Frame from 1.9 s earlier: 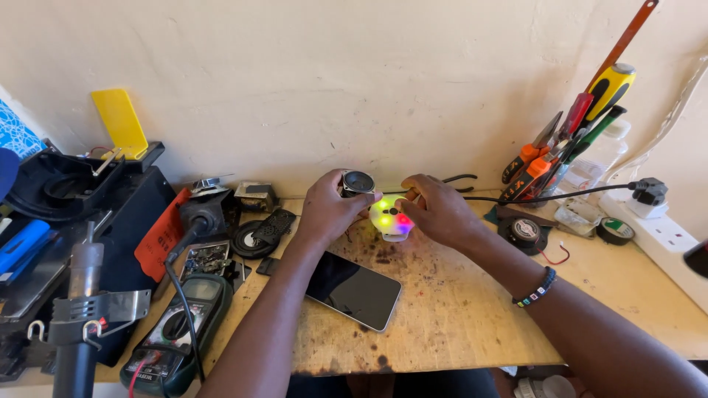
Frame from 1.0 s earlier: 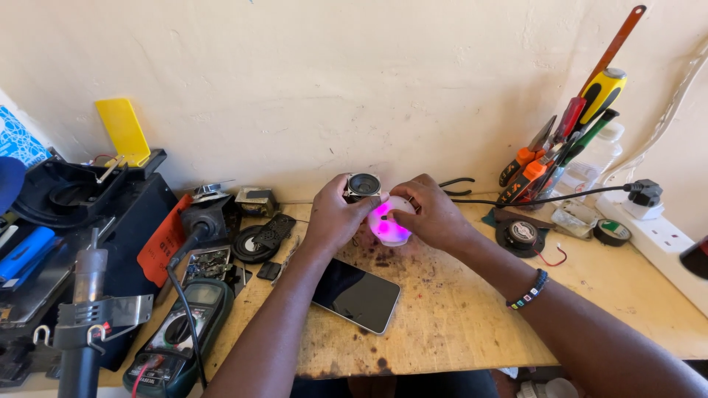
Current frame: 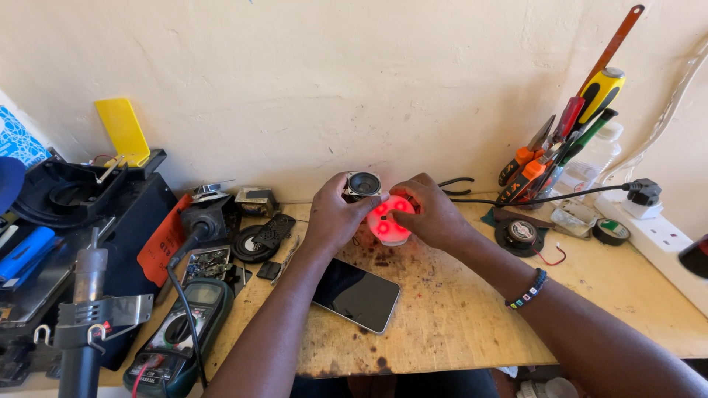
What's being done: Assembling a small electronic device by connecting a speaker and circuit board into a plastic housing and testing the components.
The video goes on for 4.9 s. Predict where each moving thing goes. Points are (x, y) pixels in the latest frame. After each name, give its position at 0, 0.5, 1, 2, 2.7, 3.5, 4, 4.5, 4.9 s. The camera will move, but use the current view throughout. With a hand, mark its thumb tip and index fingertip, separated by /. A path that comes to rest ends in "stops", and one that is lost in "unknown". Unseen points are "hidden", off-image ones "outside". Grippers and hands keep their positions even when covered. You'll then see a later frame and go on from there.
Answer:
small round speaker: (363, 185) (363, 184) (363, 184) (358, 182) (344, 175) (345, 179) stops
left hand: (385, 196)/(371, 180) (383, 195)/(369, 180) (381, 193)/(366, 177) (381, 190)/(364, 174) (367, 175)/(352, 174) (367, 184)/(357, 188) (374, 190)/(356, 186) stops
right hand: (394, 214)/(393, 195) (394, 214)/(393, 195) (393, 213)/(392, 194) (391, 212)/(391, 196) (356, 256)/(358, 235) (372, 307)/(340, 268) (355, 315)/(341, 263) (354, 314)/(343, 265) (357, 313)/(349, 268)

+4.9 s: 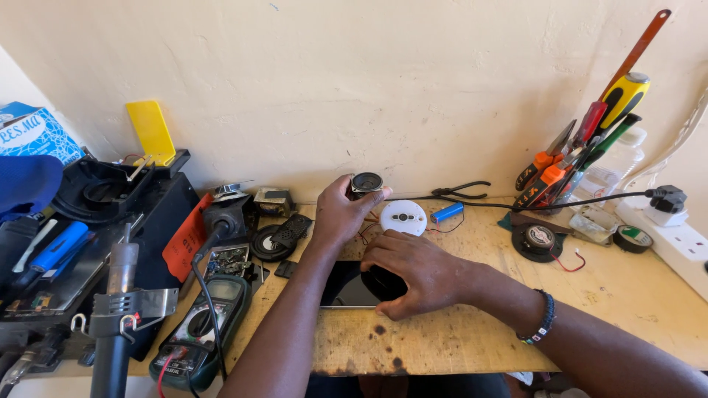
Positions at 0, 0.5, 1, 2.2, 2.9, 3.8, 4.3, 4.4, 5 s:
small round speaker: (366, 184) (364, 182) (374, 188) (362, 182) (380, 191) (382, 188) (370, 187) (365, 185) (361, 203)
white round LED disc with green circuit board: (403, 218) (403, 218) (403, 218) (403, 218) (403, 218) (403, 218) (403, 218) (403, 218) (420, 189)
black smartphone: (366, 285) (406, 275) (609, 293) (672, 294) stops
left hand: (391, 192)/(374, 188) (390, 188)/(372, 184) (396, 194)/(381, 200) (382, 183)/(362, 173) (407, 213)/(375, 172) (410, 207)/(380, 169) (357, 164)/(376, 196) (351, 162)/(369, 195) (368, 186)/(372, 195)
right hand: (373, 313)/(365, 269) (428, 308)/(424, 264) (625, 335)/(652, 305) (389, 200)/(386, 176) (384, 210)/(385, 182) (385, 211)/(387, 179) (396, 192)/(398, 172) (411, 190)/(408, 176) (422, 211)/(409, 172)

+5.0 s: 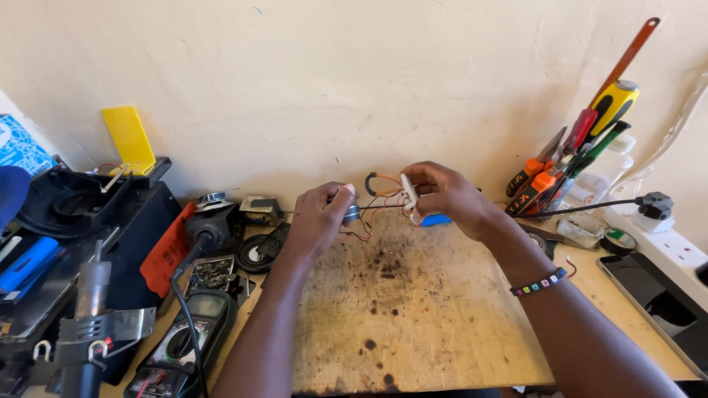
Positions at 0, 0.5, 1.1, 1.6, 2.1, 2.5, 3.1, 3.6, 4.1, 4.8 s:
small round speaker: (350, 210) (365, 222) (365, 213) (348, 212) (345, 206) (348, 207) (333, 190) (365, 207) (353, 206) hidden
white round LED disc with green circuit board: (410, 198) (412, 197) (404, 207) (438, 177) (443, 167) (440, 168) (437, 168) (437, 168) (433, 172) (406, 188)
blue cylindrical battery: (436, 219) hidden hidden (440, 217) (429, 218) (424, 224) (423, 226) (422, 225) (420, 226) (420, 233)
left hand: (357, 193)/(361, 201) (378, 198)/(384, 197) (394, 208)/(388, 206) (373, 204)/(370, 201) (366, 201)/(363, 200) (362, 204)/(359, 202) (329, 164)/(330, 172) (392, 227)/(369, 199) (376, 226)/(353, 191) (386, 195)/(371, 183)
right hand: (413, 218)/(399, 178) (432, 219)/(392, 173) (425, 232)/(386, 192) (451, 203)/(431, 152) (464, 188)/(431, 133) (463, 185)/(419, 128) (462, 183)/(416, 129) (462, 183)/(417, 129) (461, 185)/(412, 135) (426, 186)/(392, 169)

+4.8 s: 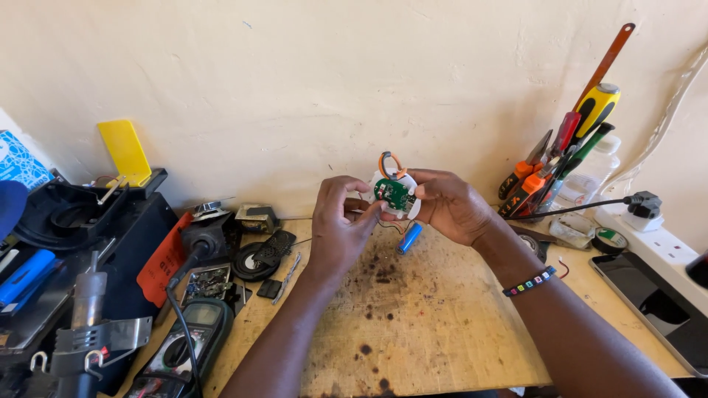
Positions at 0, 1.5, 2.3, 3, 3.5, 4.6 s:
white round LED disc with green circuit board: (394, 193) (423, 216) stops
black plastic housing: (70, 216) (70, 216) (70, 216) (70, 216) (67, 216) (387, 256)
left hand: (377, 200)/(362, 189) (380, 214)/(381, 213) (371, 225)/(367, 236) (326, 213)/(325, 216) (336, 206)/(338, 207) (335, 191)/(332, 194)
right hand: (416, 191)/(383, 175) (416, 198)/(433, 207) (290, 188)/(289, 187) (122, 219)/(100, 198) (108, 213)/(87, 208) (421, 258)/(413, 253)

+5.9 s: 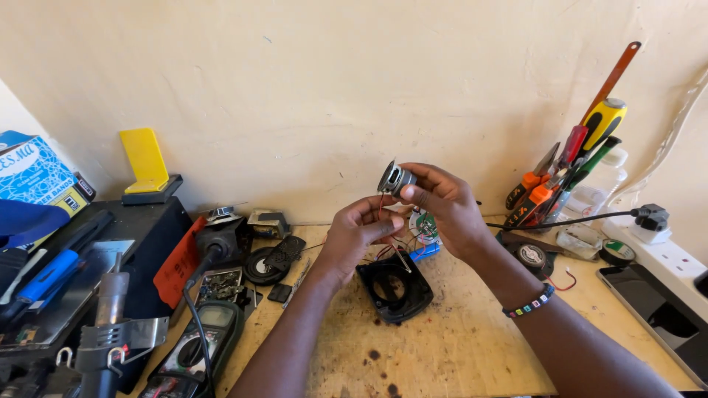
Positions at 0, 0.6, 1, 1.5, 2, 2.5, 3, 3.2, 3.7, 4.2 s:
small round speaker: (396, 180) (421, 167) (468, 144) (426, 254) (386, 278) stops
left hand: (402, 222)/(395, 199) (388, 214)/(388, 201) (398, 222)/(392, 197) (393, 254)/(394, 241) (394, 255)/(395, 242) (393, 257)/(396, 245) stops
right hand: (403, 190)/(401, 166) (445, 165)/(421, 159) (494, 137)/(450, 144) (426, 227)/(403, 239) (387, 287)/(369, 259) (386, 293)/(371, 267) stops

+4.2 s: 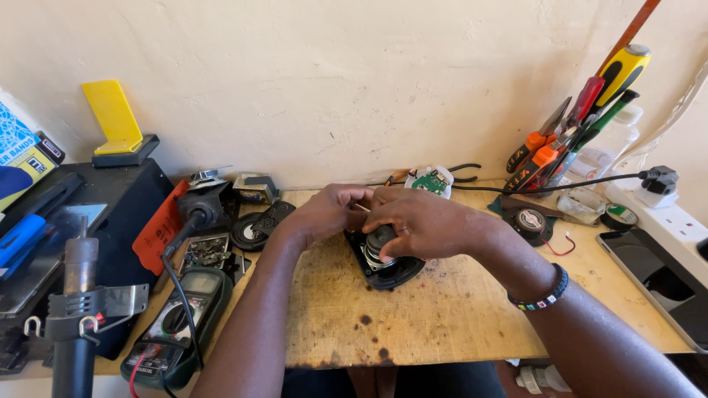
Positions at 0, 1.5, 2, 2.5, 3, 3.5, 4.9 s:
small round speaker: (379, 244) (382, 236) (420, 139) (376, 163) (354, 170) (354, 177) (353, 176)
orange-handled pliers: (535, 140) (535, 140) (535, 140) (535, 140) (535, 140) (562, 115) (465, 182)
left hand: (381, 222)/(390, 208) (384, 215)/(387, 205) (382, 205)/(383, 204) (405, 194)/(381, 144) (383, 191)/(365, 154) (379, 196)/(362, 161) (379, 195)/(359, 161)
right hand: (377, 260)/(363, 233) (378, 243)/(361, 220) (442, 142)/(426, 116) (396, 177)/(397, 150) (448, 150)/(448, 145) (536, 128)/(555, 129) (457, 165)/(463, 171)

